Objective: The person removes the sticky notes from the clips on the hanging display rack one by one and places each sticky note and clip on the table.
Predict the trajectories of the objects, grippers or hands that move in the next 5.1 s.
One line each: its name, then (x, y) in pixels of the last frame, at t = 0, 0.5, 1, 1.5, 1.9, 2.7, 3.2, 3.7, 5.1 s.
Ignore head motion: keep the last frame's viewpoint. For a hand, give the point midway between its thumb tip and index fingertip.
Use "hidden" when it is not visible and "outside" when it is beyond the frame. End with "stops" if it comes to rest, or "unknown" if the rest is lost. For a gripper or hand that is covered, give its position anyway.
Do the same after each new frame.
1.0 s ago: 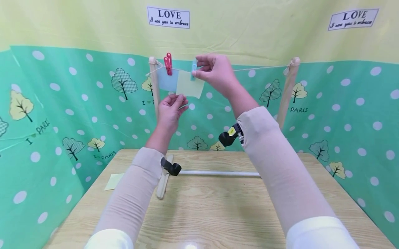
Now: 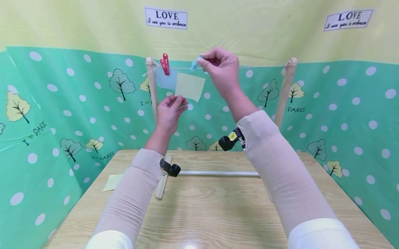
pale green sticky note: (190, 86) (189, 88) (188, 88) (188, 98) (188, 106) (179, 125) (170, 134) (162, 139) (142, 161)
light blue clothespin: (196, 64) (206, 65) (212, 75) (222, 88) (227, 99) (242, 118) (255, 128) (264, 133) (280, 160)
left hand: (179, 96) (178, 97) (176, 100) (175, 108) (174, 114) (164, 131) (155, 141) (149, 145) (126, 166)
right hand: (197, 57) (208, 60) (213, 72) (224, 86) (230, 97) (245, 117) (258, 125) (268, 132) (285, 161)

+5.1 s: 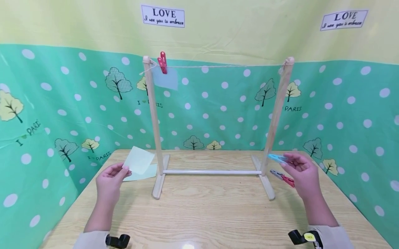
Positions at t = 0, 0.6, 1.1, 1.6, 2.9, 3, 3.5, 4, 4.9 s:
pale green sticky note: (139, 160) (131, 169) (131, 174) (130, 178) (140, 186) stops
light blue clothespin: (277, 158) (289, 165) (298, 172) (297, 186) (284, 189) stops
left hand: (123, 166) (116, 174) (116, 179) (116, 183) (124, 192) (123, 192) (122, 187) (127, 178) (140, 165)
right hand: (282, 160) (293, 169) (301, 177) (301, 190) (287, 191) (287, 191) (284, 184) (281, 178) (273, 168)

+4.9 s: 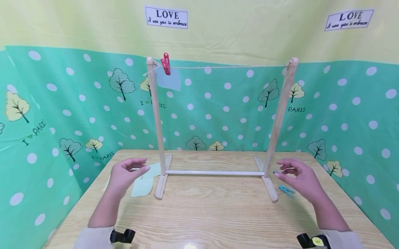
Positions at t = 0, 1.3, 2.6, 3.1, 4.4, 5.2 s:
left hand: (143, 165) (168, 142) (181, 113) (181, 104) (171, 88) (171, 91)
right hand: (276, 169) (260, 145) (239, 109) (223, 91) (185, 69) (166, 62)

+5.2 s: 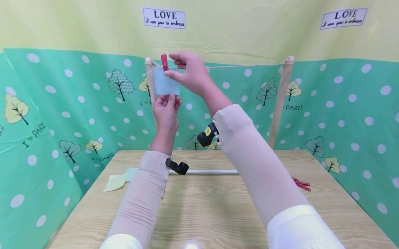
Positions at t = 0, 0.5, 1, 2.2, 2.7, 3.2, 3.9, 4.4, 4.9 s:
light blue sticky note: (166, 82) (167, 84) (167, 84) (175, 86) (180, 91) (186, 95) (182, 107) (177, 117) (174, 125)
red clothespin: (165, 63) (167, 67) (168, 66) (182, 63) (196, 73) (210, 85) (226, 103) (240, 115) (248, 124)
left hand: (169, 91) (171, 92) (172, 94) (175, 97) (179, 102) (182, 108) (174, 117) (167, 124) (162, 131)
right hand: (164, 62) (166, 61) (158, 61) (183, 52) (194, 68) (211, 82) (229, 103) (243, 115) (253, 125)

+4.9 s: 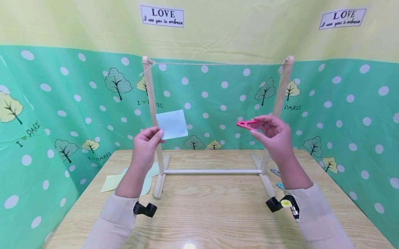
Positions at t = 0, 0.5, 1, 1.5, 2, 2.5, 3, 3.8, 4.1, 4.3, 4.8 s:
light blue sticky note: (172, 124) (164, 133) (155, 143) (141, 154) (126, 161) (120, 173) (119, 179) (122, 187) (123, 188) stops
red clothespin: (247, 124) (253, 133) (260, 144) (265, 155) (274, 163) (284, 170) (289, 178) (298, 192) (299, 194) stops
left hand: (160, 131) (152, 138) (144, 150) (129, 162) (112, 170) (104, 180) (104, 186) (106, 195) (107, 196) stops
right hand: (252, 125) (258, 135) (265, 145) (270, 157) (280, 165) (289, 173) (293, 182) (303, 195) stops

